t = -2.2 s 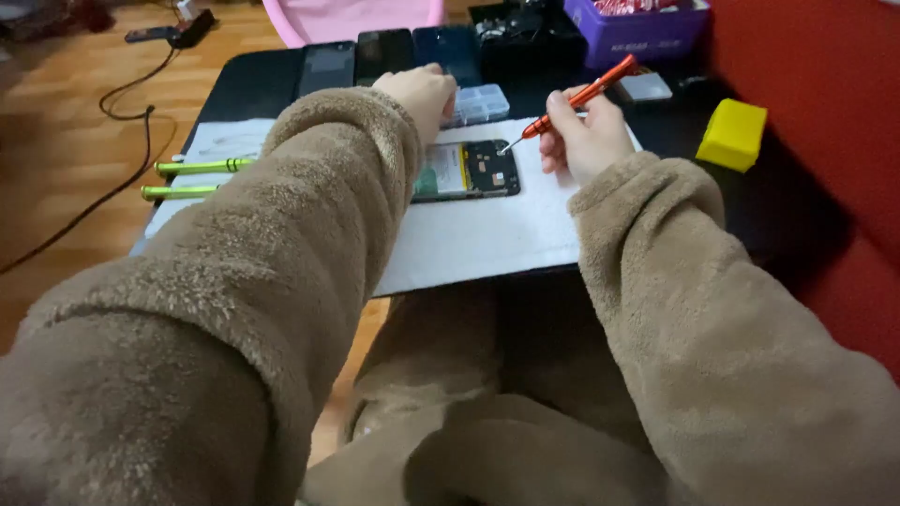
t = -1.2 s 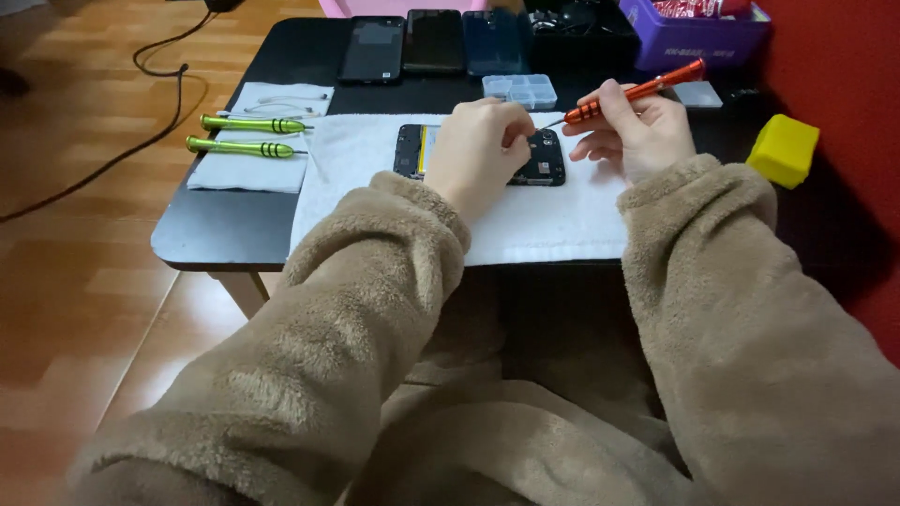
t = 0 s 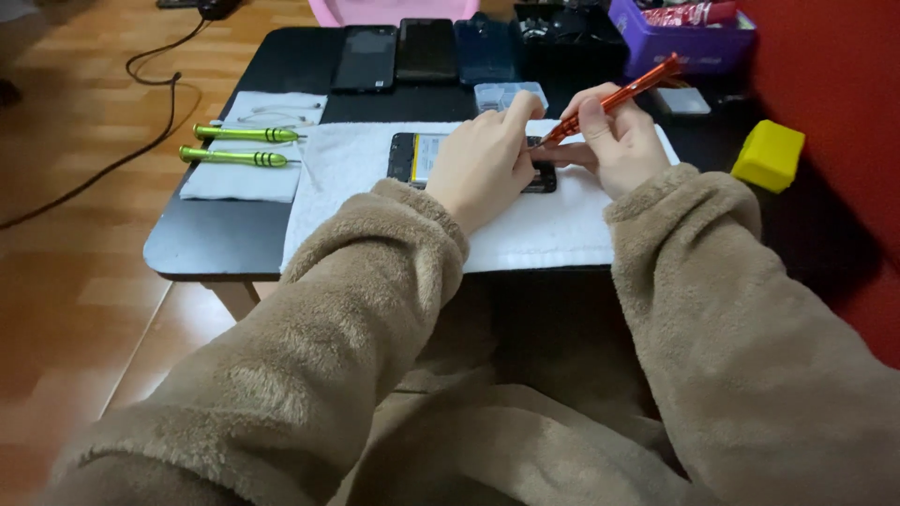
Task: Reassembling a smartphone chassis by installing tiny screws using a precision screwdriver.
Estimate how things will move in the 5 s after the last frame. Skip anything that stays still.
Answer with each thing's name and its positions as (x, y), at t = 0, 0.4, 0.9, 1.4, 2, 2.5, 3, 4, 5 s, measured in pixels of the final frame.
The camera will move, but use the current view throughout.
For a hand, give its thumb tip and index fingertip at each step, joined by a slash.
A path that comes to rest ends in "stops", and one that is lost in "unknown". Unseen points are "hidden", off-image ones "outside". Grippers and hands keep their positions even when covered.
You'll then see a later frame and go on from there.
red precision screwdriver: (609, 103) (611, 101) (589, 38) (580, 60) (578, 66) (602, 68) (622, 84) (626, 94) (651, 89)
left hand: (519, 145)/(534, 121) (521, 144)/(536, 119) (530, 117)/(539, 61) (540, 131)/(550, 89) (509, 147)/(552, 108) (516, 126)/(550, 91) (452, 120)/(497, 106) (539, 148)/(555, 145) (561, 142)/(558, 131)
right hand: (584, 98)/(567, 117) (586, 96)/(569, 116) (559, 49)/(562, 59) (556, 78)/(561, 90) (553, 85)/(559, 98) (579, 77)/(583, 87) (598, 88)/(592, 102) (602, 94)/(601, 108) (624, 87)/(615, 105)

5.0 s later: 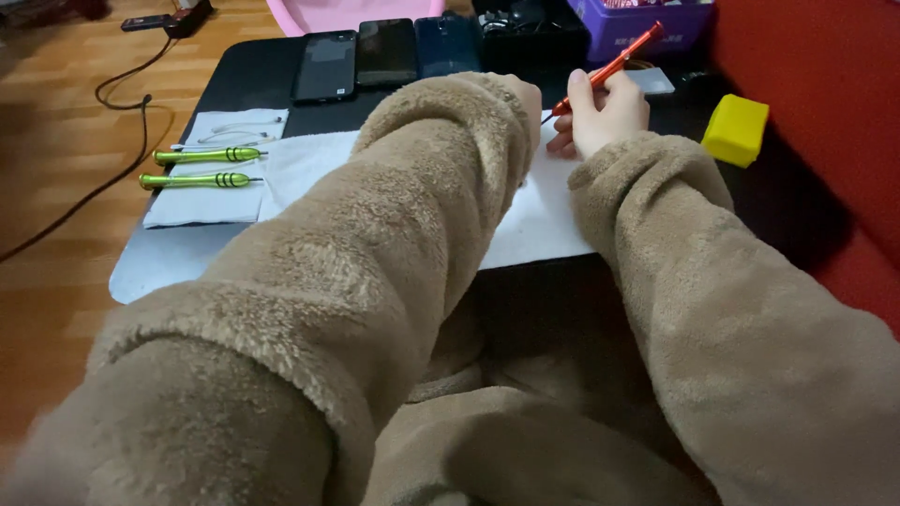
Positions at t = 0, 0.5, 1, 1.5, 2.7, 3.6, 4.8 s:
red precision screwdriver: (605, 73) (607, 72) (603, 74) (589, 67) (524, 46) (536, 51) (516, 45)
left hand: (523, 134)/(520, 123) (523, 129)/(525, 121) (504, 104)/(513, 86) (489, 99)/(493, 97) (491, 124)/(500, 71) (489, 126)/(500, 82) (483, 130)/(484, 70)
right hand: (578, 74)/(572, 92) (576, 77)/(574, 96) (584, 66)/(574, 90) (570, 63)/(560, 88) (502, 62)/(507, 70) (514, 60)/(517, 69) (492, 62)/(493, 77)

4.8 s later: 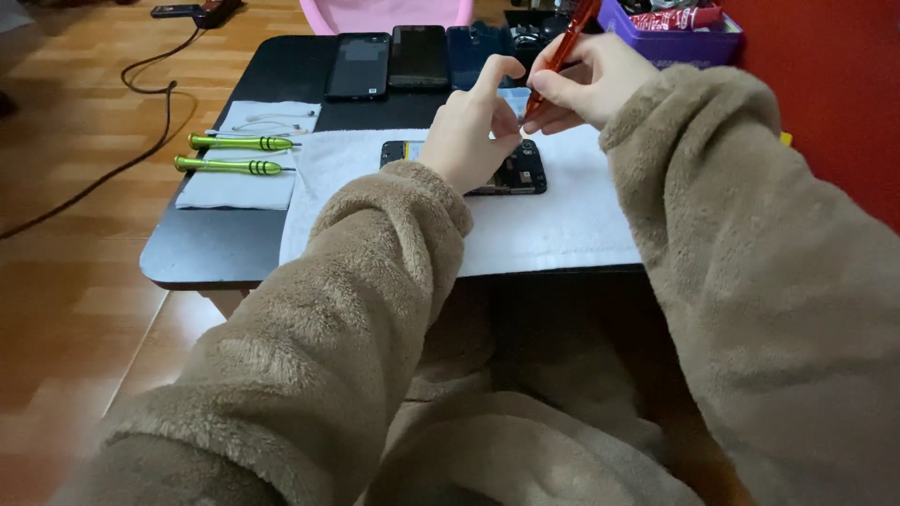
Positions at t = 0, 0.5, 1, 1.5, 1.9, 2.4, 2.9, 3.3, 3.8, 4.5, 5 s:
red precision screwdriver: (557, 59) (529, 57) (528, 62) (523, 68) (528, 69) (519, 64) (520, 69) (570, 70) (580, 71) (589, 58) (589, 59)
left hand: (514, 139)/(522, 82) (494, 131)/(516, 85) (504, 143)/(506, 89) (502, 147)/(501, 94) (478, 134)/(500, 97) (468, 141)/(488, 89) (472, 137)/(487, 89) (502, 138)/(500, 145) (489, 139)/(497, 116) (505, 110)/(507, 105) (506, 114)/(511, 113)
right hand: (531, 74)/(530, 89) (508, 74)/(515, 85) (505, 79)/(513, 88) (503, 85)/(508, 91) (511, 80)/(513, 86) (500, 78)/(503, 84) (501, 84)/(504, 93) (547, 77)/(544, 83) (551, 77)/(553, 87) (568, 52)/(563, 69) (563, 54)/(561, 71)

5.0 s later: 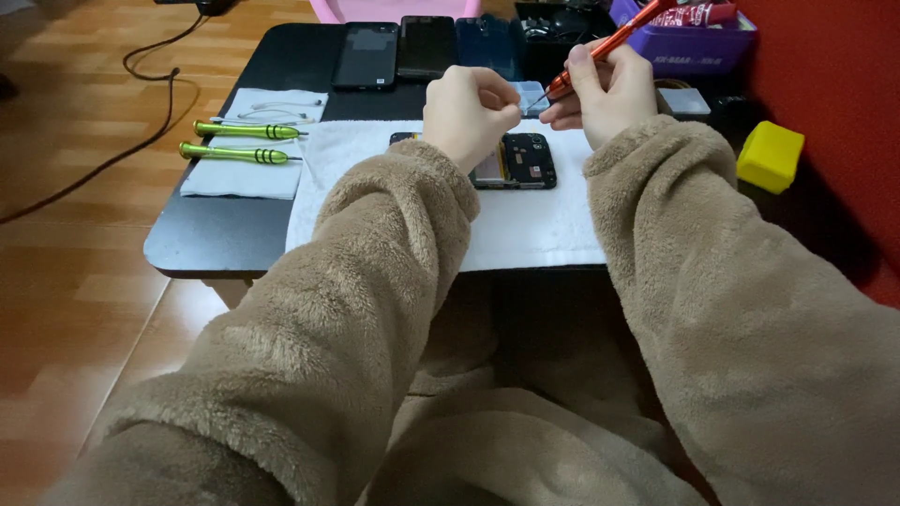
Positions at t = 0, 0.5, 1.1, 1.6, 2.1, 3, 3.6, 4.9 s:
red precision screwdriver: (600, 52) (602, 53) (602, 55) (602, 52) (609, 44) (618, 34) (617, 33) (590, 48)
left hand: (515, 106)/(519, 106) (507, 102)/(515, 104) (511, 96)/(521, 100) (520, 97)/(524, 102) (519, 83)/(530, 77) (522, 84)/(531, 61) (523, 76)/(528, 61) (495, 103)/(509, 81)
right hand: (575, 46)/(572, 63) (576, 49)/(571, 65) (575, 51)/(568, 68) (578, 45)/(566, 66) (590, 31)/(570, 57) (602, 25)/(585, 42) (598, 20)/(578, 38) (566, 44)/(556, 58)

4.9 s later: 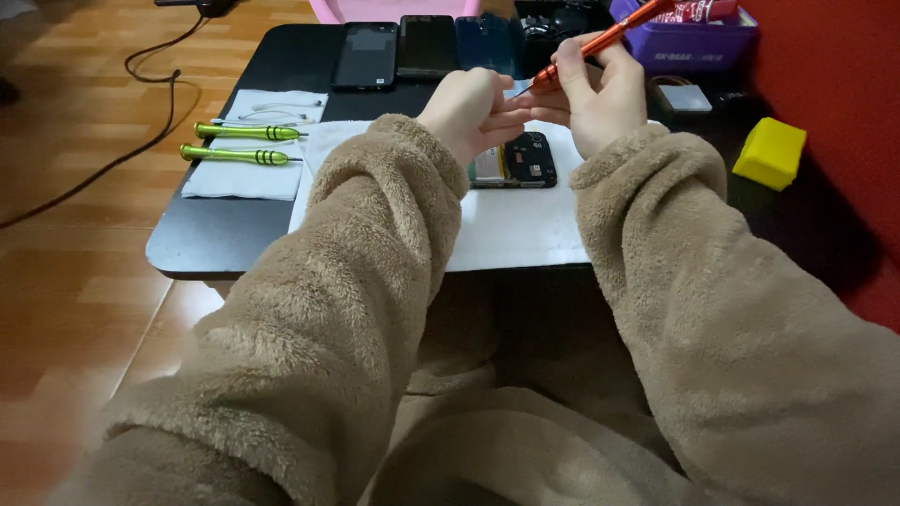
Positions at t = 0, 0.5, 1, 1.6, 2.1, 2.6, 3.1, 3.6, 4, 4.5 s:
red precision screwdriver: (591, 46) (613, 59) (612, 80) (625, 78) (630, 79) (633, 79) (628, 82) (629, 81) (631, 78) (609, 61)
left hand: (496, 103)/(510, 81) (524, 109)/(522, 85) (529, 129)/(523, 95) (489, 137)/(492, 127) (507, 146)/(492, 127) (532, 133)/(538, 131) (514, 126)/(536, 115) (541, 100)/(540, 97) (541, 96)/(538, 93) (527, 96)/(522, 88)
right hand: (566, 43)/(556, 57) (591, 50)/(579, 66) (594, 68)/(581, 82) (609, 67)/(597, 81) (614, 67)/(601, 79) (613, 69)/(601, 82) (613, 70)/(597, 84) (618, 64)/(593, 84) (611, 65)/(590, 79) (577, 55)/(568, 69)

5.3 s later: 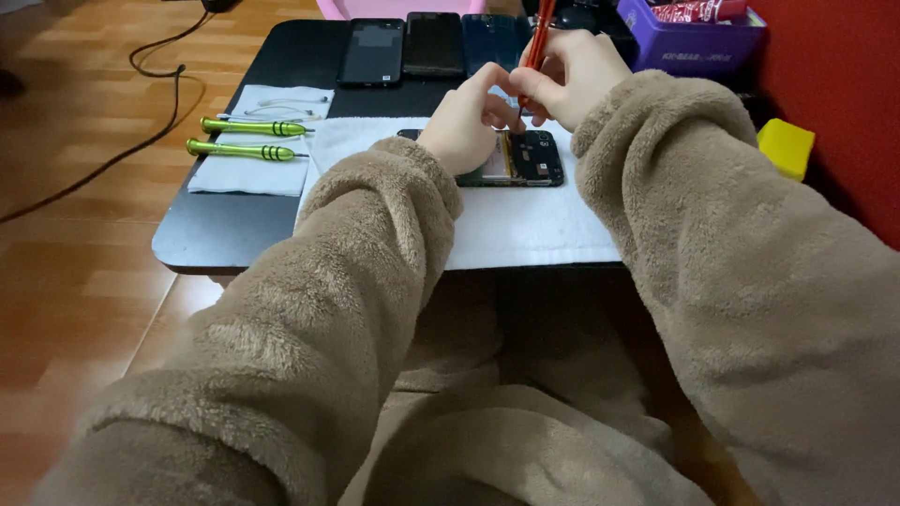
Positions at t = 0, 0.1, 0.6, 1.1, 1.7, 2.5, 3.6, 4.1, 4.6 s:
left hand: (484, 126)/(514, 100) (481, 130)/(512, 102) (481, 127)/(510, 108) (528, 95)/(530, 88) (528, 97)/(536, 87) (519, 94)/(532, 90) (537, 98)/(528, 83) (516, 94)/(529, 99) (533, 103)/(521, 101)
right hand: (515, 69)/(521, 82) (513, 76)/(520, 85) (506, 85)/(523, 98) (491, 62)/(534, 98) (507, 53)/(533, 72) (507, 61)/(517, 74) (517, 54)/(537, 72) (526, 70)/(515, 74) (502, 66)/(533, 87)

